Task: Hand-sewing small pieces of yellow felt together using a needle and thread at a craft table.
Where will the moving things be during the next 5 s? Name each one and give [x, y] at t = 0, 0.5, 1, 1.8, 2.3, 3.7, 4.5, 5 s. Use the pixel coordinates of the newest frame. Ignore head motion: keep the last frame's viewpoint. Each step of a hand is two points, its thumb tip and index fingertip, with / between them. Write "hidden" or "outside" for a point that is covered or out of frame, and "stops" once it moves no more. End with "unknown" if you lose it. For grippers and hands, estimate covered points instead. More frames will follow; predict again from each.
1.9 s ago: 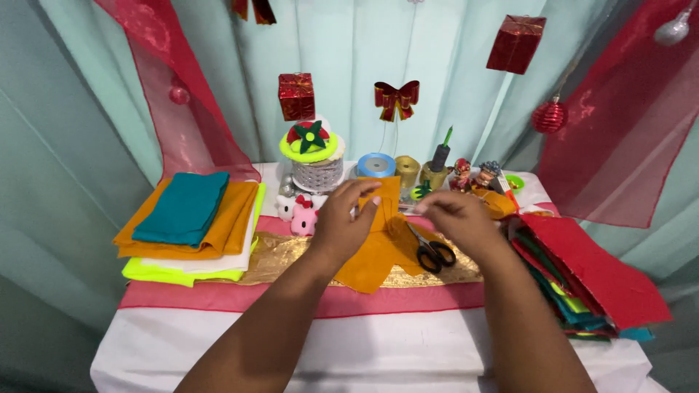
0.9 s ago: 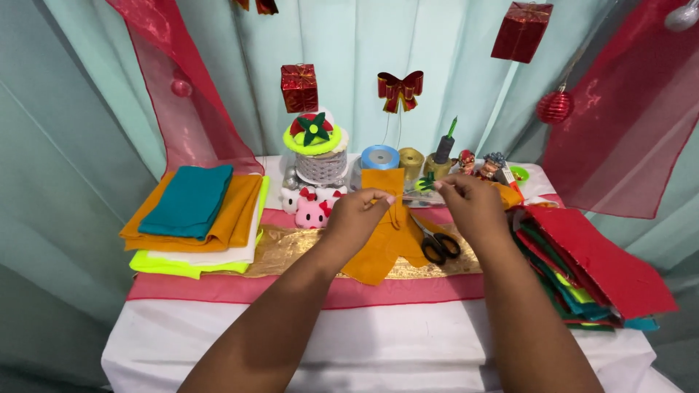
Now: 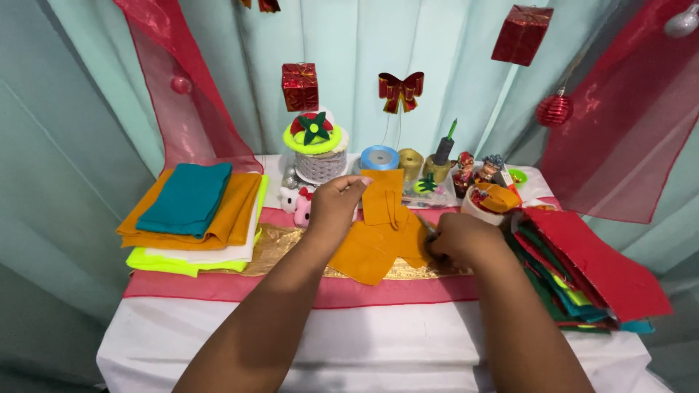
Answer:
black-handled scissors: [429, 236] [400, 219] [394, 216] [429, 243] [430, 251] stops
left hand: [366, 181]/[371, 178] [359, 183]/[365, 178] [363, 181]/[369, 181] [366, 183]/[373, 182] [394, 210]/[404, 207] [401, 231]/[400, 229] [387, 210]/[396, 207] [379, 199]/[381, 197]
right hand: [431, 255]/[437, 247] [402, 232]/[402, 207] [397, 230]/[397, 208] [430, 232]/[432, 225] [407, 198]/[402, 201] [411, 194]/[410, 193] [407, 199]/[402, 198] [401, 207]/[397, 204]

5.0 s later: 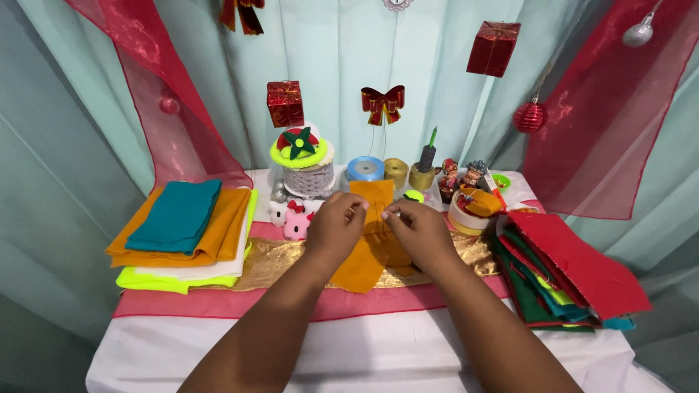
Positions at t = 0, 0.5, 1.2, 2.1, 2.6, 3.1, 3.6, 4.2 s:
left hand: [364, 209]/[367, 207] [324, 188]/[326, 185] [375, 207]/[377, 201] [382, 214]/[388, 209] stops
right hand: [386, 216]/[383, 213] [374, 237]/[369, 234] [395, 207]/[392, 210] [395, 210]/[396, 216] stops

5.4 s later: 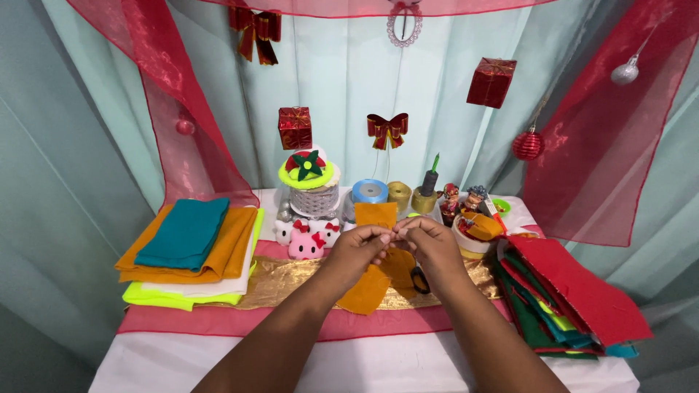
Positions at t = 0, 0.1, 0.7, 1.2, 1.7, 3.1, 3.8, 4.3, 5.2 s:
sewing needle: [391, 233] [391, 233] [391, 233] [391, 233] [391, 232] [392, 233] [393, 234] [384, 228] [346, 206]
length of white thread: hidden hidden hidden hidden hidden [396, 249] [397, 256] [407, 247] [365, 238]
left hand: [386, 239]/[394, 234] [387, 239]/[393, 234] [386, 238]/[393, 234] [386, 238]/[394, 233] [387, 239]/[394, 234] [388, 237]/[394, 233] [388, 236]/[395, 235] [377, 231]/[381, 229] [346, 208]/[347, 207]
right hand: [401, 231]/[402, 239] [402, 231]/[403, 239] [403, 229]/[403, 233] [401, 229]/[401, 234] [404, 226]/[402, 232] [403, 227]/[399, 229] [403, 226]/[400, 227] [433, 208]/[428, 210] [385, 272]/[383, 276]

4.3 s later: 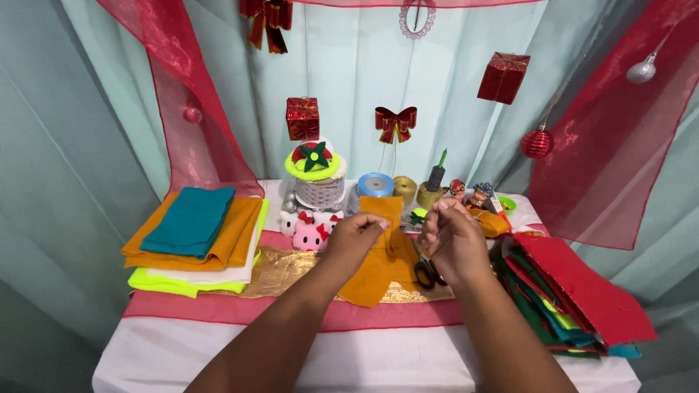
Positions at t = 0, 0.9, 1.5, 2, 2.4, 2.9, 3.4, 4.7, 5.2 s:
sewing needle: [390, 223] [353, 200] [332, 195] [328, 190] hidden hidden hidden [394, 230] [390, 228]
length of white thread: [413, 242] [371, 232] [361, 238] [360, 239] hidden hidden hidden hidden [413, 219]
left hand: [383, 225]/[387, 224] [353, 201]/[353, 201] [324, 189]/[325, 190] [317, 184]/[318, 185] [315, 183]/[317, 184] [311, 181]/[312, 181] [298, 179]/[300, 179] [391, 230]/[391, 237] [387, 229]/[389, 233]
right hand: [440, 204]/[436, 206] [390, 266]/[387, 270] [395, 292]/[400, 300] [394, 289]/[399, 298] [395, 290]/[399, 298] [399, 288]/[404, 287] [425, 264]/[438, 265] [402, 225]/[399, 221] [470, 195]/[470, 195]

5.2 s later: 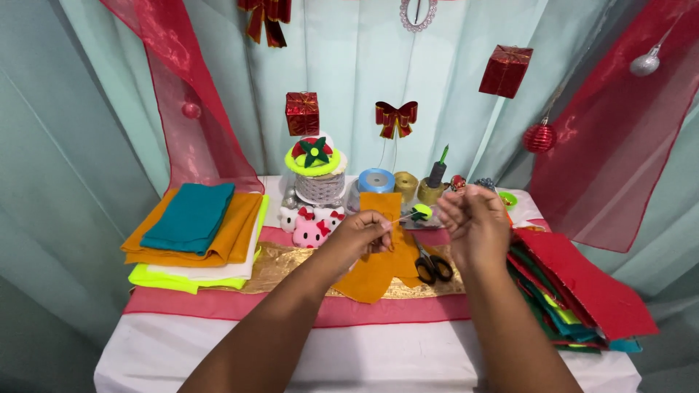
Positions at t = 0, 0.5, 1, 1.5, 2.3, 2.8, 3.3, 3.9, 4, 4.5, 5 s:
black-handled scissors: [428, 262] [428, 262] [428, 262] [428, 262] [428, 262] [428, 262] [428, 262] [453, 302] [449, 304] [407, 262] [416, 307]
sewing needle: [391, 223] [370, 204] [352, 193] [339, 192] [342, 191] [368, 209] [366, 208] [371, 212] [375, 214] [385, 224] [383, 221]
length of white thread: [414, 214] [422, 193] [426, 185] [405, 190] [444, 183] [356, 274] [354, 281] [353, 277] [351, 278] [351, 279] [398, 254]
left hand: [388, 224]/[390, 227] [368, 207]/[369, 209] [347, 191]/[350, 195] [337, 189]/[340, 195] [338, 191]/[341, 194] [366, 209]/[369, 214] [365, 208]/[368, 213] [371, 213]/[371, 219] [373, 215]/[375, 220] [384, 223]/[384, 229] [380, 220]/[383, 226]
right hand: [472, 189]/[472, 190] [507, 180]/[507, 179] [512, 177]/[511, 179] [479, 183]/[478, 183] [555, 178]/[559, 173] [471, 193]/[464, 192] [448, 245]/[444, 237] [464, 307]/[442, 300] [457, 312]/[441, 307] [420, 252]/[390, 267] [426, 319]/[418, 302]

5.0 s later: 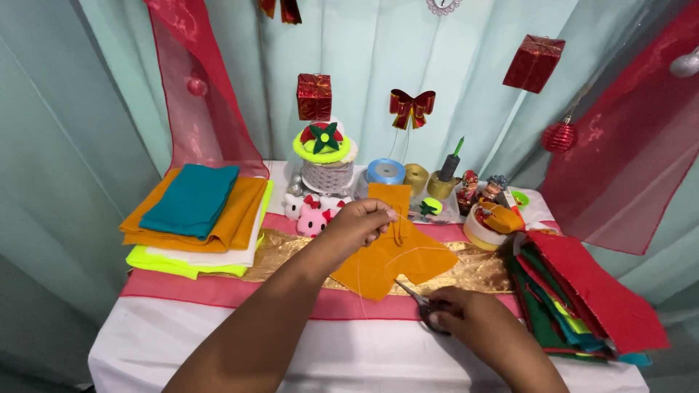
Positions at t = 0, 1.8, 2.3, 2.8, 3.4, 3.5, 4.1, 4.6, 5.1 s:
black-handled scissors: [427, 307] [444, 312] stops
white thread spool: hidden hidden hidden hidden [426, 194] [413, 206] [386, 183] [393, 201] [387, 199]
sewing needle: [395, 215] [420, 243] [422, 245] [416, 236] hidden hidden hidden hidden hidden
length of white thread: [410, 251] [439, 246] [442, 246] [432, 246] hidden hidden hidden [405, 255] [406, 254]
left hand: [393, 214]/[395, 220] [411, 243]/[417, 257] [415, 243]/[419, 253] [413, 235]/[415, 244] [372, 192]/[386, 181] [385, 196]/[393, 189] [375, 191]/[372, 180] [391, 210]/[389, 191] [381, 206]/[382, 188]

